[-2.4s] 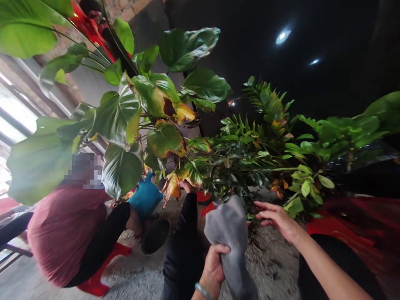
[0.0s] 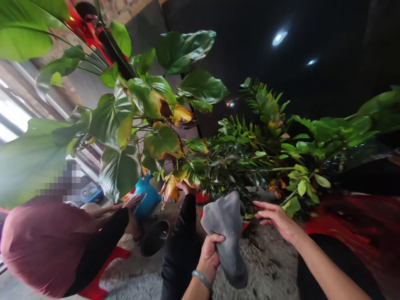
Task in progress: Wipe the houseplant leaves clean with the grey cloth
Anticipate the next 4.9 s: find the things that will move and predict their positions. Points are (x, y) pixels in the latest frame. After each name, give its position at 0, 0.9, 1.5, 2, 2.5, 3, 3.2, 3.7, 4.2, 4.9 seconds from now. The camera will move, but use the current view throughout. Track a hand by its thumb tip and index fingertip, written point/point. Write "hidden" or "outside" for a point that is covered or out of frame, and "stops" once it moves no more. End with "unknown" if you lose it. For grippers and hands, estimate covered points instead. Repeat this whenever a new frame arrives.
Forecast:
grey cloth: (226, 227) (234, 166) (234, 161) (234, 172) (233, 196) (235, 216) (228, 171) (234, 194) (233, 209) (202, 186)
left hand: (220, 237)/(220, 225) (231, 185)/(230, 172) (233, 176)/(230, 167) (229, 186)/(230, 172) (225, 207)/(227, 193) (227, 223)/(228, 208) (224, 186)/(224, 172) (227, 202)/(230, 190) (228, 212)/(229, 203) (200, 200)/(198, 191)
right hand: (257, 211)/(251, 203) (256, 206)/(251, 203) (255, 213)/(249, 203) (254, 215)/(250, 206) (257, 216)/(252, 208) (258, 218)/(252, 212) (254, 216)/(249, 207) (255, 215)/(254, 210) (255, 207)/(259, 206) (254, 209)/(253, 203)

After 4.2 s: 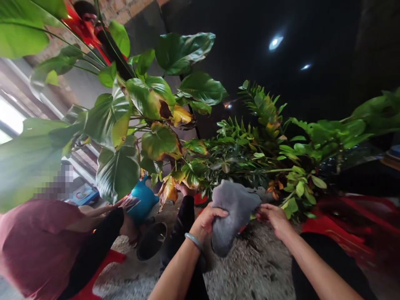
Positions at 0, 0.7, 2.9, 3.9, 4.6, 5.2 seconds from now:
grey cloth: (233, 211) (201, 188) (243, 217) (223, 233) (218, 194) (234, 191)
left hand: (227, 215)/(228, 205) (199, 202)/(197, 194) (237, 220)/(235, 209) (212, 238)/(214, 222) (215, 197)/(215, 189) (229, 196)/(231, 187)

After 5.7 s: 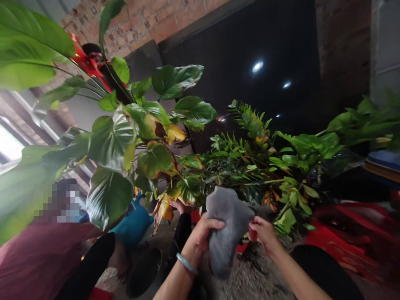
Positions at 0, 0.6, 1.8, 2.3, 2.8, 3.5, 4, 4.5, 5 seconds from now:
grey cloth: (227, 223) (221, 217) (200, 227) (219, 258) (227, 248) (227, 228) (240, 231) (233, 242) (249, 252)
left hand: (223, 228)/(225, 217) (213, 228)/(212, 212) (197, 240)/(198, 228) (212, 264)/(213, 256) (218, 257)/(219, 248) (220, 240)/(219, 228) (233, 233)/(236, 221) (234, 259)/(228, 242) (255, 285)/(261, 267)
right hand: (249, 226)/(250, 225) (248, 227)/(248, 225) (247, 227)/(248, 223) (247, 228)/(248, 224) (245, 230)/(242, 222) (246, 235)/(241, 227) (244, 231)/(247, 232) (237, 252)/(231, 251) (248, 265)/(254, 266)

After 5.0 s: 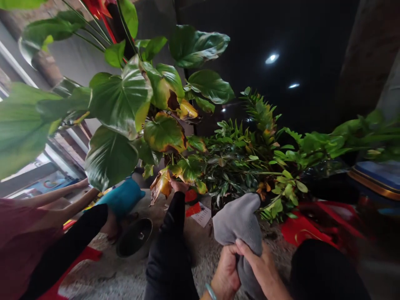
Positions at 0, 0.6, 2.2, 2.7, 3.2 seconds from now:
grey cloth: (241, 228) (248, 213) (218, 194) (211, 189) (228, 187)
left hand: (244, 253)/(249, 241) (215, 216)/(211, 210) unknown
right hand: (239, 238)/(242, 239) (246, 207)/(244, 207) (221, 199)/(220, 195) (216, 195)/(214, 190) (231, 193)/(231, 189)

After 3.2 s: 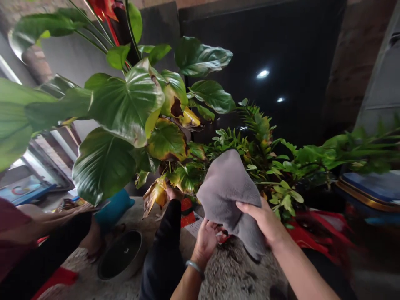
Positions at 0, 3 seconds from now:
grey cloth: (230, 198) (222, 225)
right hand: (234, 205)/(232, 200) (222, 222)/(220, 215)

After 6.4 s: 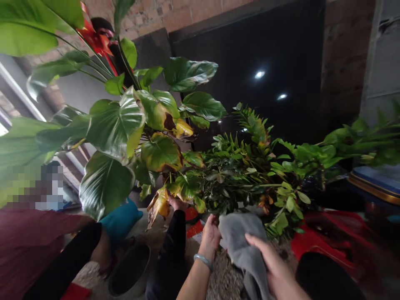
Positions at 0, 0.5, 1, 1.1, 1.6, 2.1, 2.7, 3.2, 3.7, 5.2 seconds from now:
grey cloth: (244, 245) (225, 229) (241, 213) (259, 273) (257, 251) (219, 226) (225, 244) (221, 227) (223, 221) (271, 194)
right hand: (243, 228)/(239, 233) (225, 228)/(223, 223) (243, 218)/(242, 214) (257, 262)/(257, 260) (253, 242)/(255, 244) (224, 230)/(223, 226) (230, 242)/(227, 235) (223, 225)/(219, 220) (226, 221)/(223, 217) (269, 192)/(265, 190)

